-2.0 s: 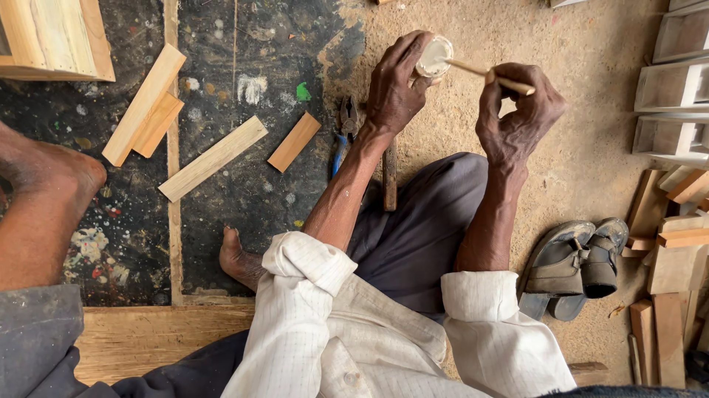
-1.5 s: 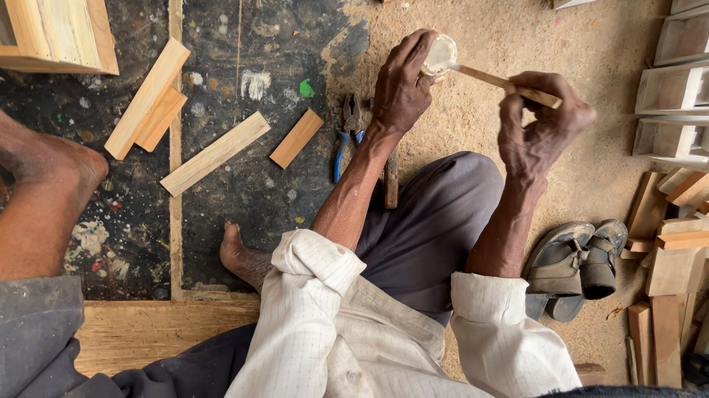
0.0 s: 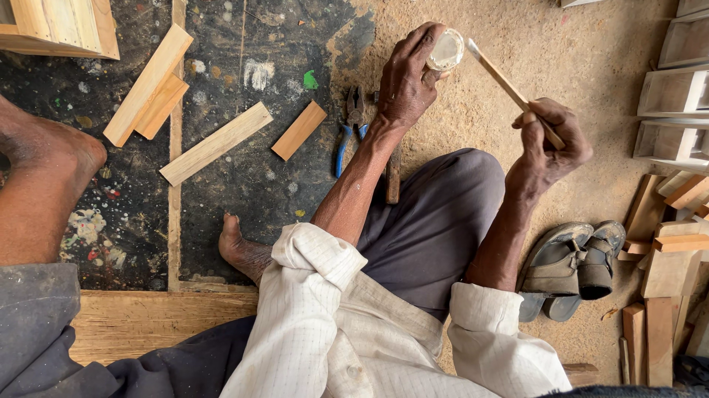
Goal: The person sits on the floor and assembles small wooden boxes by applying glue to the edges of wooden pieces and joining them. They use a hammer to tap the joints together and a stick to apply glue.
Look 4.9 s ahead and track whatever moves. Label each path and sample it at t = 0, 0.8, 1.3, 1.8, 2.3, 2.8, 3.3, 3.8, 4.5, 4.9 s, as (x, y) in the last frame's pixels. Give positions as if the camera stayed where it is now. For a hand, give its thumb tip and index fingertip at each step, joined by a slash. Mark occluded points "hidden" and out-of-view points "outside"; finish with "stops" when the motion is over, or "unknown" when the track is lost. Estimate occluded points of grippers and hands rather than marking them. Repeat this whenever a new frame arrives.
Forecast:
thin wooden glue stick: (515, 94) (515, 88) (520, 92) (451, 100) (426, 94) (421, 94) (386, 108) (387, 114) (390, 107) (378, 110)
short orange-brown wood piece: (299, 130) (299, 130) (299, 130) (310, 114) (324, 98) (334, 107) (323, 93) stops
left hand: (442, 71)/(442, 22) (444, 67)/(444, 16) (448, 62)/(446, 9) (311, 124)/(295, 90) (328, 96)/(321, 69) (339, 103)/(328, 71) (328, 104)/(326, 73) stops
right hand: (533, 112)/(532, 109) (548, 122)/(547, 113) (549, 128)/(546, 119) (474, 146)/(476, 133) (458, 134)/(456, 127) (449, 131)/(449, 119) (414, 126)/(417, 119) (414, 127)/(415, 122) (414, 125)/(418, 123) (405, 129)/(407, 128)

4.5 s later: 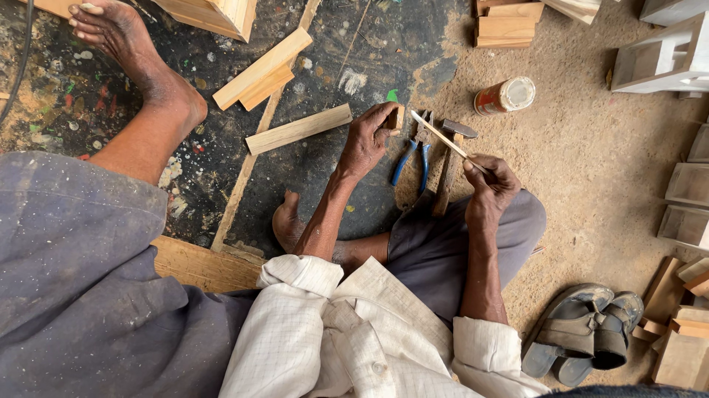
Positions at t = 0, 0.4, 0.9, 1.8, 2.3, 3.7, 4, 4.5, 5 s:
thin wooden glue stick: (448, 143) (438, 142) (435, 137) (441, 139) (430, 147) (501, 118) (526, 100) (517, 101) (523, 108)
right hand: (466, 162)/(471, 161) (458, 164)/(461, 162) (457, 159)/(460, 159) (462, 159)/(468, 160) (457, 162)/(462, 159) (506, 156)/(511, 153) (528, 124)/(532, 123) (510, 131)/(554, 114) (394, 146)/(406, 117)

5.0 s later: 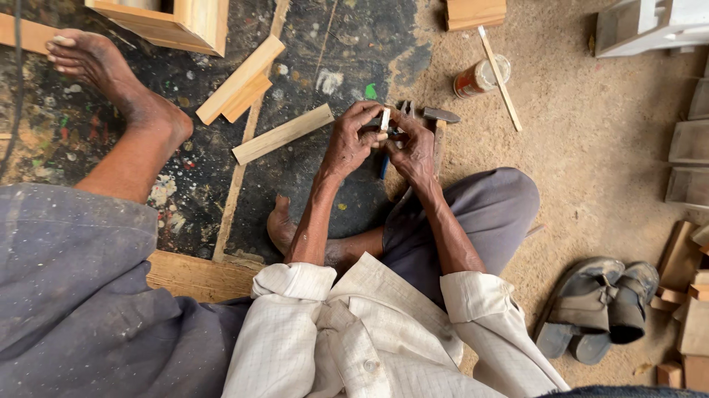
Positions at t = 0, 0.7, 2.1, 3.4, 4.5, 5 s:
short orange-brown wood piece: (383, 121) (374, 128) (368, 133) (363, 136) (368, 143) hidden
long pale wood strip: (282, 134) (279, 135) (310, 135) (307, 137) (310, 137) (312, 132)
left hand: (380, 135)/(384, 108) (324, 124)/(320, 103) (359, 139)/(358, 112) (353, 142)/(355, 115) (358, 142)/(361, 115) (369, 137)/(371, 107)
right hand: (381, 139)/(390, 109) (377, 139)/(377, 117) (372, 142)/(362, 115) (368, 146)/(360, 119) (375, 149)/(381, 124) (412, 159)/(436, 120)

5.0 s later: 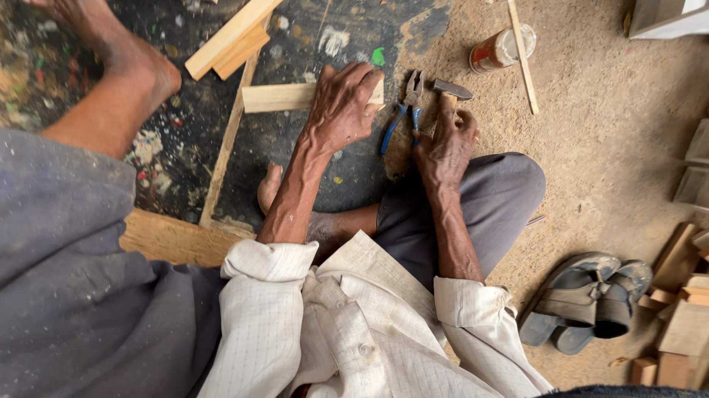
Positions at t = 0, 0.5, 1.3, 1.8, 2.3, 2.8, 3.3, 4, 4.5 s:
hammer with wooden handle: (445, 116) (444, 122) (444, 129) (444, 129) (444, 129) (444, 129) (445, 118) (421, 118) (416, 111)
right hand: (415, 136)/(444, 95) (425, 137)/(457, 97) (382, 131)/(386, 98) (381, 135)/(377, 113) (371, 110)/(371, 82) (372, 109)/(372, 77) (420, 135)/(465, 99) (436, 139)/(447, 111) (434, 135)/(441, 116)

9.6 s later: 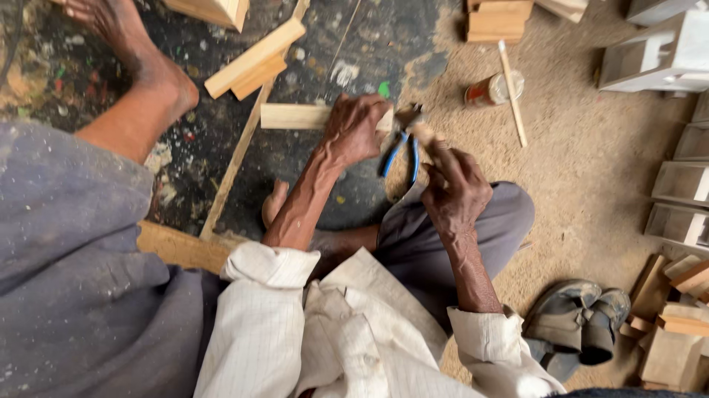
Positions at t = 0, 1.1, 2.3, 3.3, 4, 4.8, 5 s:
long pale wood strip: (326, 117) (310, 121) (307, 121) (297, 127) (295, 130) (301, 125) (303, 119)
hammer with wooden handle: (422, 135) (410, 144) (402, 151) (345, 168) (349, 169) (364, 174) (367, 172)
left hand: (380, 129)/(391, 104) (357, 137)/(367, 114) (353, 140)/(362, 113) (346, 144)/(356, 115) (344, 145)/(351, 118) (355, 143)/(361, 115) (356, 136)/(367, 110)
right hand: (431, 162)/(434, 144) (398, 166)/(416, 144) (394, 172)/(410, 150) (348, 166)/(354, 131) (362, 145)/(356, 118) (365, 148)/(374, 104) (365, 166)/(378, 127)

